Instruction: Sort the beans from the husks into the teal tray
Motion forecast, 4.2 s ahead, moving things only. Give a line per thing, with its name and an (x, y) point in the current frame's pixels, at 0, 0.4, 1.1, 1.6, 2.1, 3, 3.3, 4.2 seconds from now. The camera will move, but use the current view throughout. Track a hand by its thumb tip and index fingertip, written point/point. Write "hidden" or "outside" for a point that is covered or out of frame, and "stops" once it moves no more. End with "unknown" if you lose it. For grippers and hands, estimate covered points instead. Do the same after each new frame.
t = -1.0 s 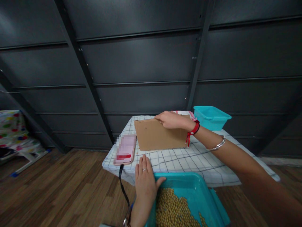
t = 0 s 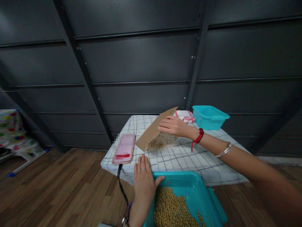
brown cardboard sheet: (156, 130) (152, 130) (150, 130) (149, 132) (150, 132) (156, 128) (159, 125) (162, 129)
right hand: (162, 128)/(157, 131) (161, 127)/(157, 129) (159, 121)/(155, 125) (157, 123)/(153, 127) (157, 123)/(153, 126) (165, 121)/(161, 124) (168, 119)/(164, 121) (171, 124)/(167, 126)

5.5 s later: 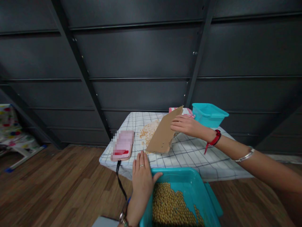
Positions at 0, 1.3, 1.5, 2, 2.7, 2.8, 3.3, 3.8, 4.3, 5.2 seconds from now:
brown cardboard sheet: (164, 132) (165, 131) (164, 132) (168, 128) (171, 133) (173, 135) (174, 137) (172, 139) (175, 137) (177, 146)
right hand: (175, 127)/(170, 129) (176, 126)/(172, 127) (174, 128)/(171, 129) (180, 123)/(174, 124) (181, 131)/(177, 132) (183, 132)/(178, 133) (181, 136)/(178, 136) (181, 139)/(176, 139) (187, 138)/(181, 137) (190, 148)/(183, 146)

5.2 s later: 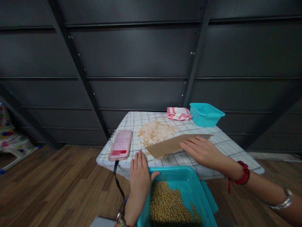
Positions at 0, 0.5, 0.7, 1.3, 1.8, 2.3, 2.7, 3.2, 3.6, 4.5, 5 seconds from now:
brown cardboard sheet: (175, 144) (176, 142) (177, 148) (179, 149) (186, 145) (185, 158) (182, 151) (185, 161) (180, 154) (186, 153) (184, 160)
left hand: (159, 171)/(143, 153) (159, 170)/(144, 153) (160, 171)/(144, 152) (159, 170)/(143, 153) (159, 170)/(144, 153) (156, 168)/(144, 152) (158, 169)/(144, 153) (153, 168)/(143, 153) (156, 168)/(143, 153) (157, 168)/(144, 153) (153, 167)/(144, 153)
right hand: (188, 147)/(181, 145) (190, 144)/(183, 143) (193, 151)/(184, 149) (197, 150)/(188, 149) (207, 149)/(194, 147) (207, 161)/(194, 160) (200, 154)/(189, 153) (208, 162)/(194, 161) (199, 157)/(188, 155) (208, 153)/(196, 153) (203, 160)/(194, 163)

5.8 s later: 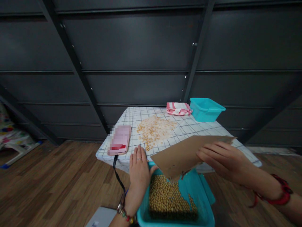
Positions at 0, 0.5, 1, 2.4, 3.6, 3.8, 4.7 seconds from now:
brown cardboard sheet: (188, 155) (187, 159) (192, 136) (220, 170) (198, 142) (201, 144) (200, 142)
left hand: (150, 162)/(142, 148) (147, 162)/(142, 148) (157, 163)/(143, 148) stops
right hand: (209, 158)/(198, 158) (209, 159)/(196, 159) (212, 137)/(199, 137) (257, 172)/(236, 170) (217, 144)/(204, 143) (228, 144)/(210, 144) (220, 143)/(204, 142)

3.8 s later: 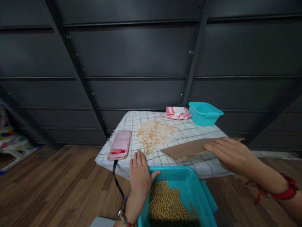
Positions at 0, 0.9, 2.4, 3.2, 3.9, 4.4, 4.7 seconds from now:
brown cardboard sheet: (196, 148) (195, 146) (197, 163) (184, 127) (169, 131) (167, 131) (168, 134)
right hand: (220, 148)/(204, 148) (213, 147)/(199, 147) (220, 158)/(207, 160) (198, 129)/(187, 126) (178, 131)/(171, 131) (175, 131)/(168, 131) (178, 133)/(171, 133)

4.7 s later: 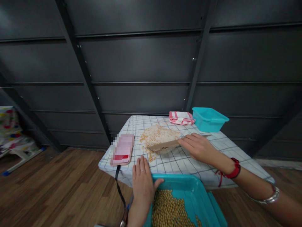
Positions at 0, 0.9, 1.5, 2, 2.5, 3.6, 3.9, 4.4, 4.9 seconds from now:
brown cardboard sheet: (176, 143) (176, 145) (176, 140) (180, 145) (177, 146) (185, 147) (190, 152) (190, 153) (187, 152)
right hand: (186, 143)/(178, 142) (186, 148)/(180, 147) (189, 143)/(181, 142) (198, 147)/(188, 147) (197, 148)/(185, 147) (203, 149)/(191, 147) (213, 153)/(198, 150) (212, 156)/(197, 153) (208, 155)/(195, 153)

